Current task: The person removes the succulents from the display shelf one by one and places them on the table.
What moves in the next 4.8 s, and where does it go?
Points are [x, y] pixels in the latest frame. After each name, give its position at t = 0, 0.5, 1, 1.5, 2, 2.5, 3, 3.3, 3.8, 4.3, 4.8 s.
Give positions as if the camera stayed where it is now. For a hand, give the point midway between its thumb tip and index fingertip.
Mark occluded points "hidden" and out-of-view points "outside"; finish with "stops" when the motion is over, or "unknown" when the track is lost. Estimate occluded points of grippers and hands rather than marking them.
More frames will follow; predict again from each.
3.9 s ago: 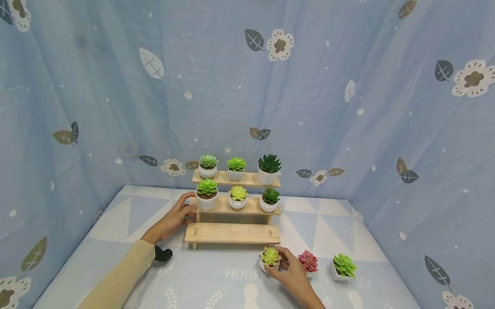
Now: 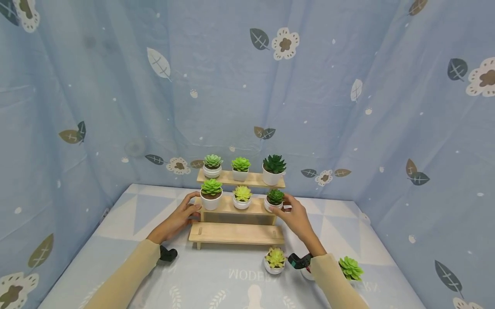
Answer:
small dark green succulent in white pot: [275, 200] [274, 201] [274, 200] [275, 203] [272, 206] [264, 214] [255, 221] [252, 225] [247, 231] [242, 237] [239, 243]
right hand: [272, 200] [271, 200] [271, 200] [271, 202] [268, 206] [260, 213] [252, 221] [249, 224] [242, 231] [238, 237] [235, 242]

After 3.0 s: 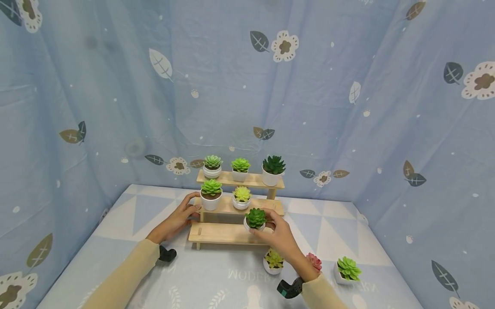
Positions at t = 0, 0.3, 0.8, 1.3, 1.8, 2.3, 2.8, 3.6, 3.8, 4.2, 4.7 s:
small dark green succulent in white pot: [255, 221] [252, 224] [247, 230] [242, 237] [239, 242] [236, 249] [235, 253] stops
right hand: [252, 220] [249, 224] [242, 230] [238, 236] [235, 241] [232, 247] [231, 252] stops

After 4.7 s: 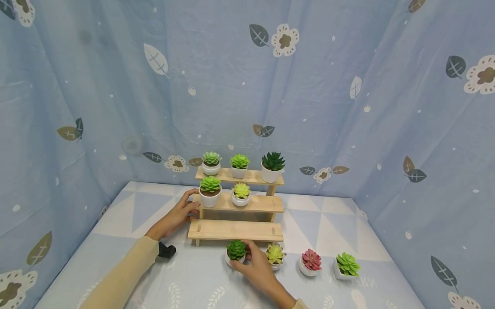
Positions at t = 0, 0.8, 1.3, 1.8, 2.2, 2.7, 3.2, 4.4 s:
right hand: [232, 252] [232, 248] [238, 234] [245, 213] [244, 203] [243, 200] [243, 197] [239, 195]

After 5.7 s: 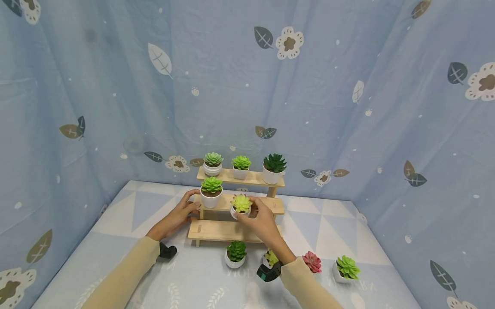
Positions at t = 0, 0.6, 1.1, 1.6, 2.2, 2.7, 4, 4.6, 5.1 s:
pale lime succulent in ribbed white pot: [241, 206] [235, 212] [227, 219] [220, 224] [209, 233] [204, 239] [188, 258] [191, 256] [193, 256]
right hand: [237, 205] [231, 211] [224, 217] [216, 224] [205, 231] [200, 238] [183, 257] [187, 256] [188, 256]

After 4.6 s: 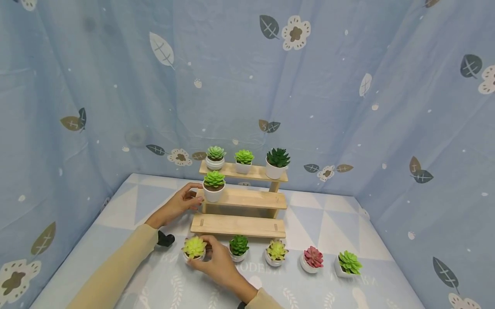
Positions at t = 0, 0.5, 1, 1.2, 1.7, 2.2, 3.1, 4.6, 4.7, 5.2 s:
right hand: [189, 250] [190, 251] [191, 251] [191, 250] [192, 248] [191, 246] [206, 210] [215, 187] [214, 186] [211, 185]

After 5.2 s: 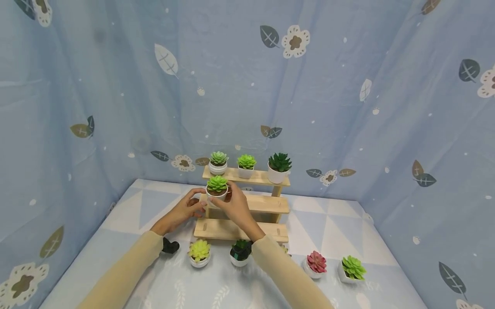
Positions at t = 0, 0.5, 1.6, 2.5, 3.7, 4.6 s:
bright green succulent in round white pot with brown soil: [217, 191] [218, 192] [222, 199] [226, 209] [229, 233] [225, 252]
right hand: [213, 189] [213, 190] [219, 198] [223, 210] [224, 233] [220, 252]

